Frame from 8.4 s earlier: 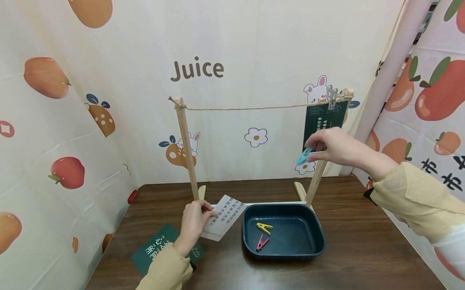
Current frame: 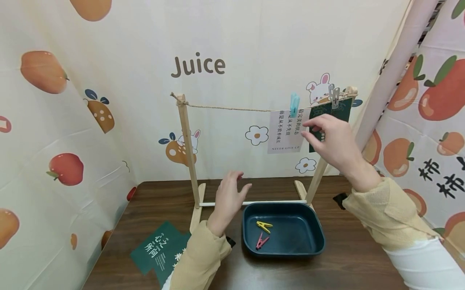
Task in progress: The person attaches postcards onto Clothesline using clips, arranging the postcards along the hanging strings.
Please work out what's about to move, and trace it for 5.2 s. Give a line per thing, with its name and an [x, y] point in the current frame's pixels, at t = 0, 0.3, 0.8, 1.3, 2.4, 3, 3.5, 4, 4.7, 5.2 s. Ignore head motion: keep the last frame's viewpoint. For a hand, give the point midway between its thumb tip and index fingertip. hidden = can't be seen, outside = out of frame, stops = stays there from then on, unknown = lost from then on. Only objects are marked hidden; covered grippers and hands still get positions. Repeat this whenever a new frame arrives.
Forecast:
left hand: [248, 180] [246, 192] [247, 211] [248, 226] [247, 237] stops
right hand: [306, 129] [307, 148] [299, 180] [289, 204] [275, 230] [274, 230] [270, 229] stops

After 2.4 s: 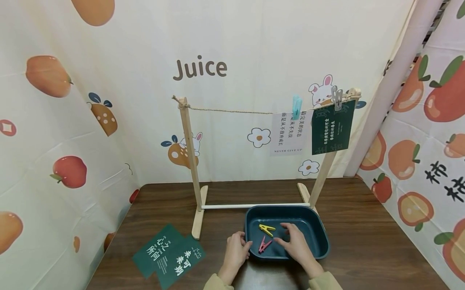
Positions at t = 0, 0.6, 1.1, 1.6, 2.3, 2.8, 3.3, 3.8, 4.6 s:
yellow clip: [267, 230] [267, 230] [267, 230] [267, 229] [268, 229] [268, 229] [268, 230] [275, 232] [282, 232]
left hand: [249, 241] [250, 241] [250, 241] [250, 241] [250, 241] [250, 241] [247, 244] [233, 247] [201, 253]

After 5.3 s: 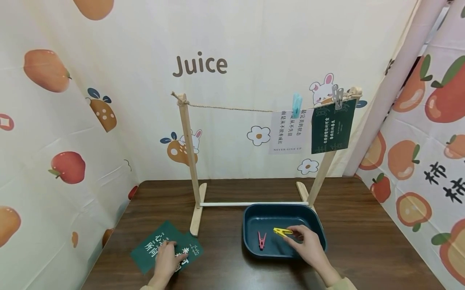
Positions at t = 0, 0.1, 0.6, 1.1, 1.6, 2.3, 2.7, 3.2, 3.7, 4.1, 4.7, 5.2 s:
yellow clip: [283, 232] [283, 232] [284, 231] [283, 232] [284, 231] [284, 225] [288, 216] [294, 199] [293, 181] [288, 167] [277, 149] [272, 134]
green postcard reading 未来可期: [177, 259] [177, 259] [177, 259] [177, 259] [178, 258] [178, 262] [179, 257] [188, 243] [197, 231] [204, 219] [212, 203] [217, 192]
left hand: [180, 253] [179, 254] [177, 258] [176, 255] [175, 255] [171, 253] [173, 248] [179, 238] [186, 228] [190, 218] [197, 204] [203, 193]
right hand: [286, 237] [287, 237] [287, 236] [287, 236] [287, 235] [288, 229] [292, 219] [299, 200] [296, 181] [291, 166] [280, 149] [272, 134]

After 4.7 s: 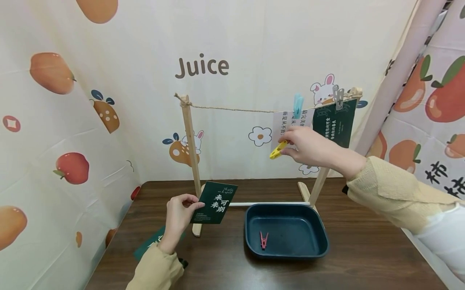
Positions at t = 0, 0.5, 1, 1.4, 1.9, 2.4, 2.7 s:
yellow clip: [279, 149] [273, 134] [269, 124] [267, 115] [266, 106] [264, 101] [263, 99]
green postcard reading 未来可期: [214, 203] [220, 191] [228, 177] [235, 169] [241, 159] [248, 148] [250, 144]
left hand: [200, 204] [205, 193] [214, 180] [221, 171] [227, 160] [233, 150] [234, 145]
right hand: [282, 149] [274, 134] [271, 121] [269, 111] [268, 102] [266, 95] [264, 93]

